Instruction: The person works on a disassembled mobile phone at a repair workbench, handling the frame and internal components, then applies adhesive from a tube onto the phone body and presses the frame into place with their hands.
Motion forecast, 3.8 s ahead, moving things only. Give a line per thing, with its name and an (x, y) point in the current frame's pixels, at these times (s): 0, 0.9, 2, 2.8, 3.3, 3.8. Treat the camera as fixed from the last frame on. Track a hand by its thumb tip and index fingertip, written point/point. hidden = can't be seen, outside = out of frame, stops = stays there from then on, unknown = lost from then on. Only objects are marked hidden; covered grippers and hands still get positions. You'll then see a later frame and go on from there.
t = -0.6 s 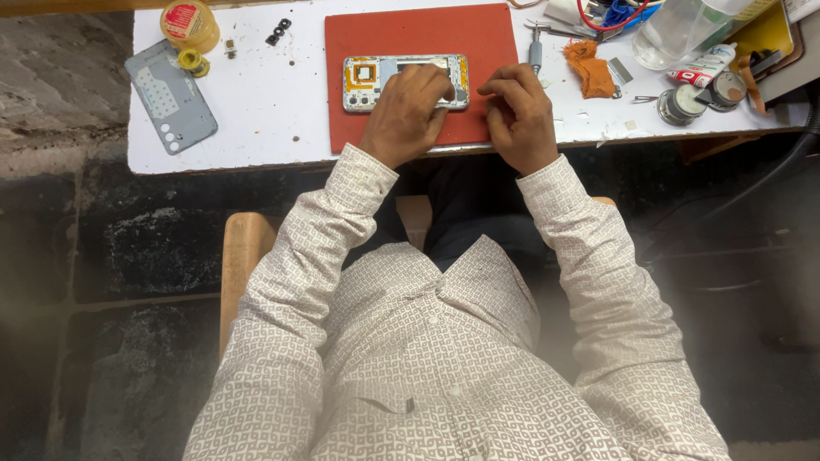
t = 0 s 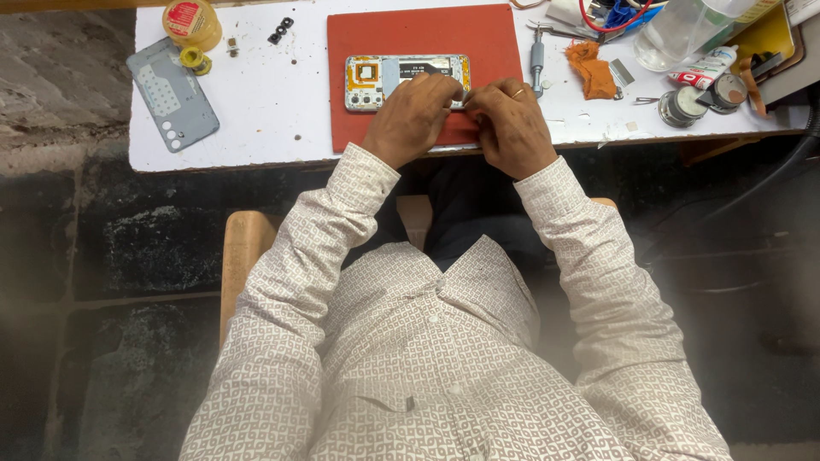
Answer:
left hand: (449, 104)/(454, 98) (458, 96)/(464, 68) (454, 97)/(462, 81) (457, 102)/(449, 81) (457, 98)/(457, 76) (460, 92)/(462, 72)
right hand: (487, 121)/(474, 107) (496, 102)/(497, 81) (493, 105)/(492, 85) (491, 107)/(492, 88) (490, 107)/(488, 93) (491, 109)/(489, 95)

